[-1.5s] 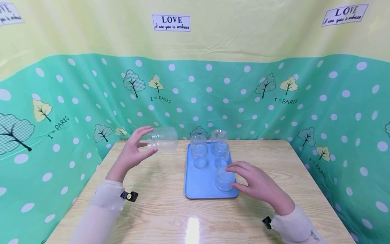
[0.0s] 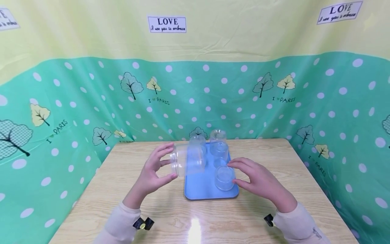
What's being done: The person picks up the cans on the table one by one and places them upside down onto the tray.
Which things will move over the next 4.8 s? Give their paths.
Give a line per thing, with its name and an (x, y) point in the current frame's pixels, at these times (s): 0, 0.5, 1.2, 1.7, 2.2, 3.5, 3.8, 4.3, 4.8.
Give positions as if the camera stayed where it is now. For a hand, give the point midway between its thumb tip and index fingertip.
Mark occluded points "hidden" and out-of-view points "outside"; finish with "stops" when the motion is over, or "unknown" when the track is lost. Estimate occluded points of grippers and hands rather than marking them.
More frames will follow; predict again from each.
large clear plastic can: (188, 159) (194, 166) (203, 174) (202, 173) (203, 173) (210, 177) stops
left hand: (171, 164) (178, 170) (187, 177) (186, 176) (188, 176) (193, 181) stops
right hand: (229, 176) (230, 175) (230, 173) (230, 172) (228, 173) (222, 177) stops

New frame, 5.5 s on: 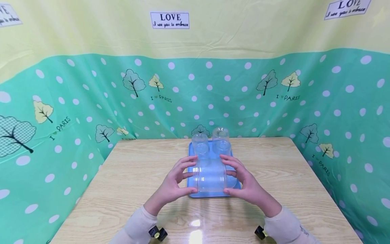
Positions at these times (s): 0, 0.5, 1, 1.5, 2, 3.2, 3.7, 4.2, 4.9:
large clear plastic can: (210, 175) (210, 174) (213, 170) (217, 167) (214, 166) (203, 158) (200, 162) (200, 170) (201, 173)
left hand: (194, 179) (192, 177) (189, 172) (185, 164) (183, 163) (184, 170) (178, 168) (179, 168) (182, 169)
right hand: (222, 177) (222, 176) (225, 173) (230, 169) (226, 166) (203, 157) (197, 161) (197, 168) (197, 171)

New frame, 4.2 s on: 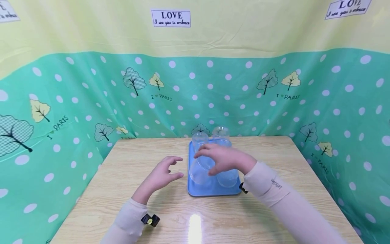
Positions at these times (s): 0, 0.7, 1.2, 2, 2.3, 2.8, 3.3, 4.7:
left hand: (180, 167) (183, 168) (183, 165) (186, 160) (187, 162) (186, 163) (187, 164) (189, 164)
right hand: (199, 167) (198, 170) (196, 172) (196, 173) (196, 173) (194, 174) (193, 174) (192, 169)

